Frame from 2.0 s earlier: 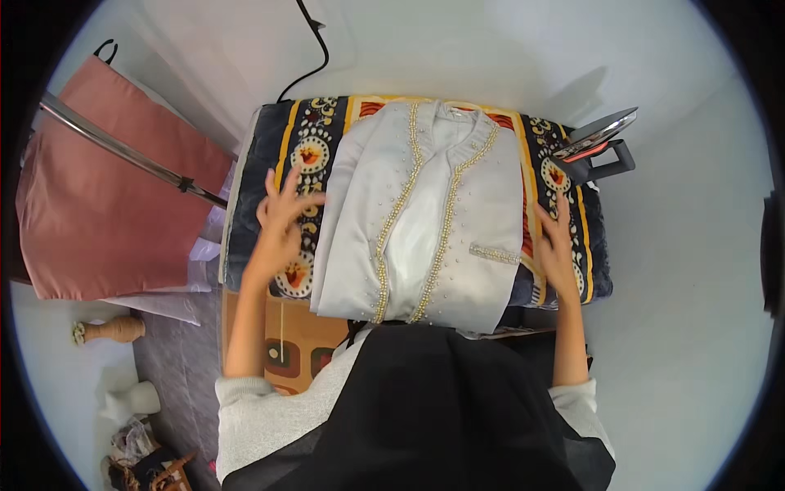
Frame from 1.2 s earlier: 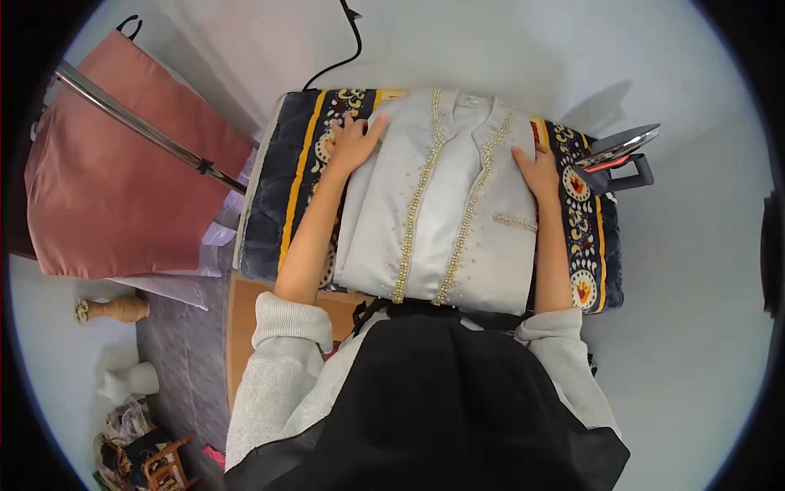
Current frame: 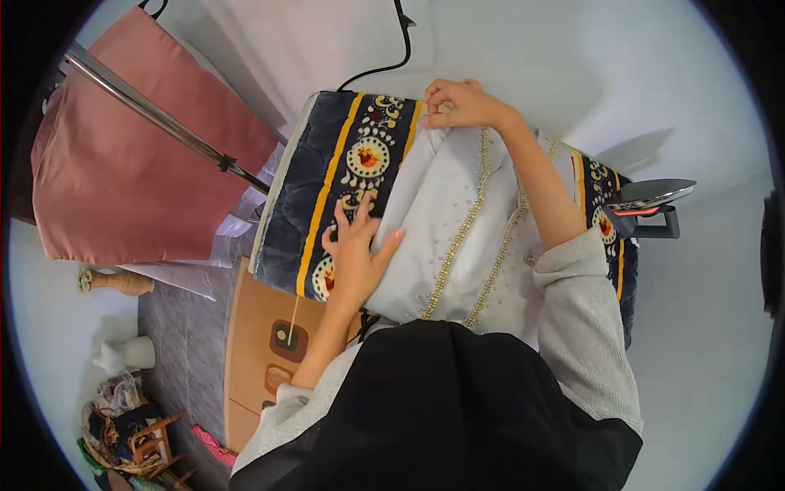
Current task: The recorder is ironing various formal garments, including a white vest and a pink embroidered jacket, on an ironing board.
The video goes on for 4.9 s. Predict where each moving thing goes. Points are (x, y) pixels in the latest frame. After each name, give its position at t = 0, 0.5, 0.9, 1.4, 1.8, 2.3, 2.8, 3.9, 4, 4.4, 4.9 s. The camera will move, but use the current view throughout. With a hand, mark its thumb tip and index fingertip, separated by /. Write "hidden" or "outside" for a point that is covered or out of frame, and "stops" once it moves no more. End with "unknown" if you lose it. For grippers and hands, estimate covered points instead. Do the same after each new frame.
left hand: (400, 236)/(381, 233) (403, 277)/(377, 273) (412, 281)/(396, 261) (393, 270)/(381, 283) (381, 272)/(375, 284) (388, 272)/(374, 274) (386, 271)/(374, 281) (440, 136)/(408, 149) (439, 136)/(415, 151) (448, 137)/(417, 135) (449, 289)/(447, 242)
right hand: (426, 129)/(441, 121) (435, 134)/(436, 127) (434, 131)/(436, 123) (432, 139)/(431, 130) (426, 142)/(432, 132) (447, 128)/(443, 124) (435, 124)/(434, 118) (558, 177)/(560, 177) (560, 177)/(561, 170) (553, 177)/(568, 157) (509, 139)/(503, 133)

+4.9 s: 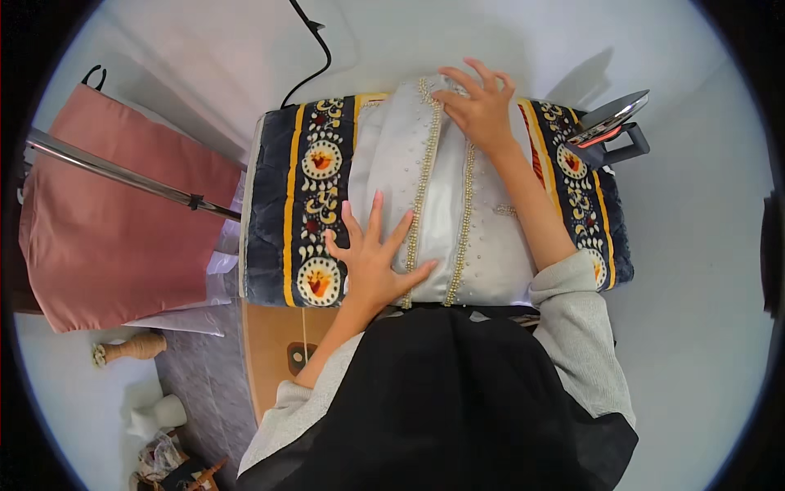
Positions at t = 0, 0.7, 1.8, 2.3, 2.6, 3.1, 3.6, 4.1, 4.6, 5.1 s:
grey and red clothes iron: (610, 130) (610, 130) (510, 215) (519, 216) (530, 185) (525, 213) (513, 172) (414, 163) (411, 212) (451, 112)
left hand: (428, 263)/(411, 217) (375, 240)/(365, 219) (451, 272)/(425, 241) unknown
right hand: (447, 104)/(439, 99) (636, 147)/(663, 150) (513, 231)/(525, 232) (526, 228)/(540, 225) (538, 177)/(544, 177) (530, 219)/(541, 223) (530, 148)/(536, 151) (413, 141)/(404, 147) (395, 212)/(401, 214) (486, 89)/(478, 79)

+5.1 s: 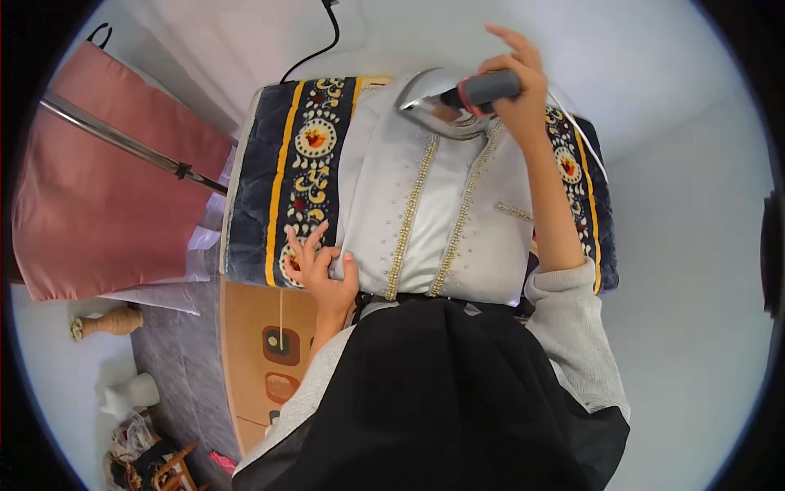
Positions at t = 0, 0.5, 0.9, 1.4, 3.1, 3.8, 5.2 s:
white vest with gold beaded trim: (435, 199) (435, 199) (435, 199) (443, 196) (446, 187) (535, 325) (520, 429)
grey and red clothes iron: (456, 101) (602, 128) stops
left hand: (346, 255)/(342, 258) (357, 183)/(332, 183) (377, 125)/(349, 118) (378, 116)/(365, 122) (391, 140)/(352, 129) (459, 198)/(451, 183) (539, 403)/(538, 379)
right hand: (493, 84)/(486, 73) (618, 136)/(632, 133) (604, 139)/(619, 140) (515, 154)/(526, 159) (489, 168)/(507, 156) (519, 341)/(544, 325) (524, 438)/(515, 440)

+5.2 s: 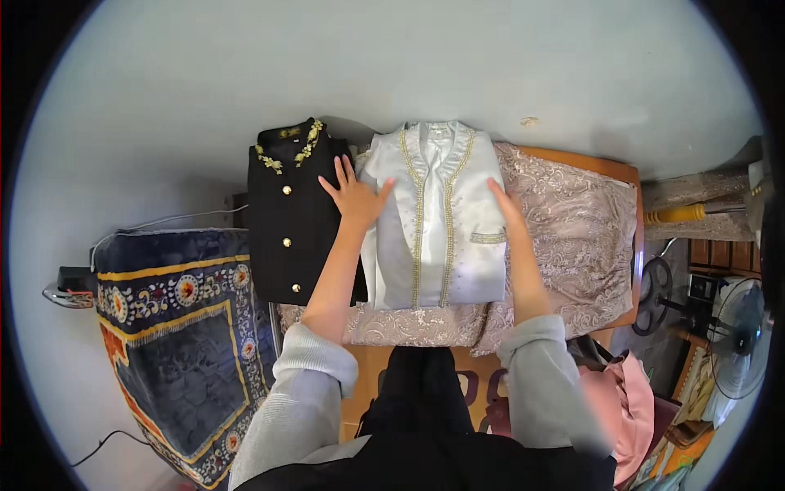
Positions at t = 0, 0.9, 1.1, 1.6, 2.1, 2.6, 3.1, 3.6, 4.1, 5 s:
white vest with gold beaded trim: (434, 217) (436, 210) (436, 211) (434, 211) (437, 209) (461, 227) stops
pink embroidered jacket: (619, 411) (619, 411) (619, 411) (619, 411) (619, 411) (619, 411) (619, 411) (619, 411) (600, 439) (602, 444)
left hand: (394, 182)/(360, 188) (389, 148)/(377, 138) (398, 141)/(388, 138) (383, 149)/(363, 145) (392, 265)/(368, 265) (382, 307)/(358, 266) (539, 356)/(554, 339) (558, 440)/(571, 436) (594, 471)/(601, 467) (613, 445)/(614, 441)
right hand: (487, 179)/(504, 184) (487, 154)/(503, 151) (485, 151)/(498, 148) (481, 155)/(493, 152) (490, 259)/(503, 258) (475, 281)/(494, 280) (534, 363)/(545, 365) (556, 461)/(557, 462) (577, 469)/(571, 478) (588, 487)/outside

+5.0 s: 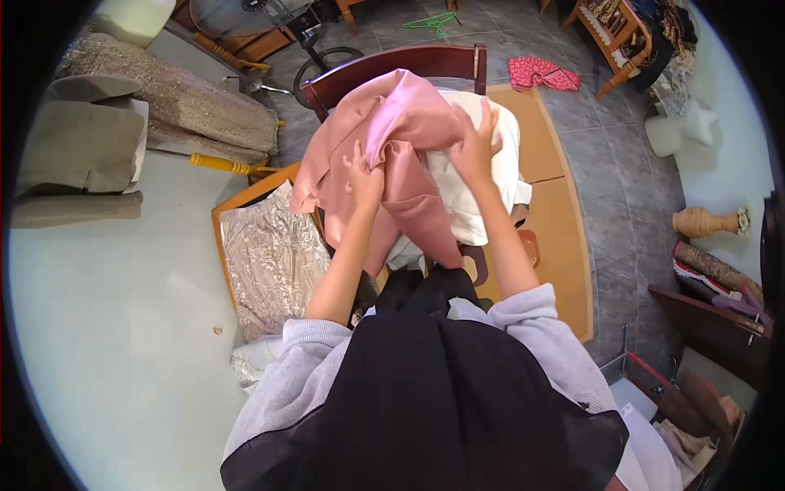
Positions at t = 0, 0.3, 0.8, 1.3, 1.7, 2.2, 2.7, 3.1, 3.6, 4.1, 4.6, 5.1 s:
pink embroidered jacket: (390, 166) (375, 166) (371, 175) (345, 191) (313, 259) (326, 408) (378, 489) outside outside outside outside outside
left hand: (379, 158)/(379, 153) (339, 153)/(345, 154) (364, 191)/(348, 174) (279, 242)/(268, 212) (273, 359)/(250, 341) outside outside outside outside outside outside outside
right hand: (458, 143)/(457, 102) (432, 139)/(429, 125) (371, 81)/(378, 76) (406, 126)/(383, 112) (324, 160)/(291, 149) (234, 365)/(209, 381) (291, 489)/outside outside outside outside outside outside

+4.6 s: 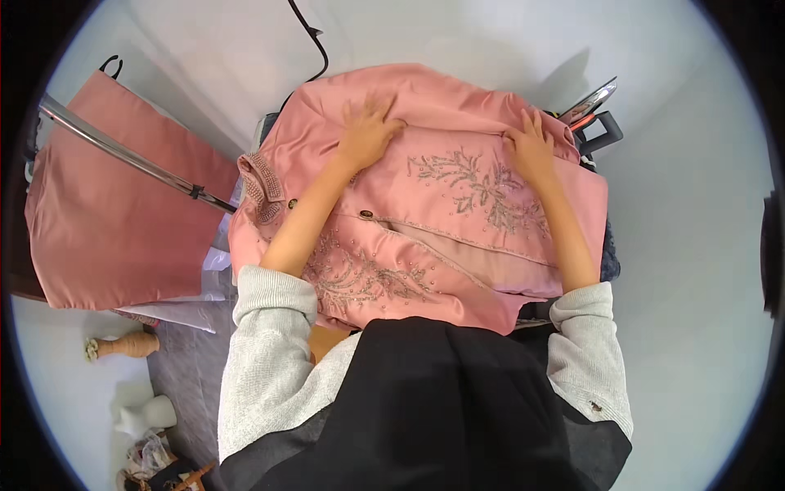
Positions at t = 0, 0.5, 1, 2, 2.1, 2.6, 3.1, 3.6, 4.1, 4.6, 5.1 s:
grey and red clothes iron: (591, 118) (591, 118) (591, 118) (591, 118) (591, 118) (591, 118) (591, 118) (591, 118) (591, 118) (591, 118) (624, 148)
pink embroidered jacket: (417, 203) (411, 207) (414, 220) (425, 220) (426, 222) (430, 224) (423, 222) (422, 219) (425, 217) stops
left hand: (391, 133)/(401, 123) (355, 108)/(346, 84) (299, 113)/(272, 106) (382, 226)/(389, 197) (393, 230)/(399, 204) (375, 221)/(374, 213) (382, 235)/(387, 191) (366, 230)/(367, 202) (362, 236)/(383, 227) (436, 272)/(450, 258) (442, 278)/(453, 255)
right hand: (509, 141)/(507, 134) (524, 142)/(528, 137) (518, 142)/(519, 137) (519, 256)/(516, 222) (524, 251)/(517, 223) (517, 280)/(513, 259) (580, 243)/(594, 250) (589, 243)/(596, 249) (592, 252)/(598, 262) (606, 146)/(620, 147) (646, 157)/(652, 147)

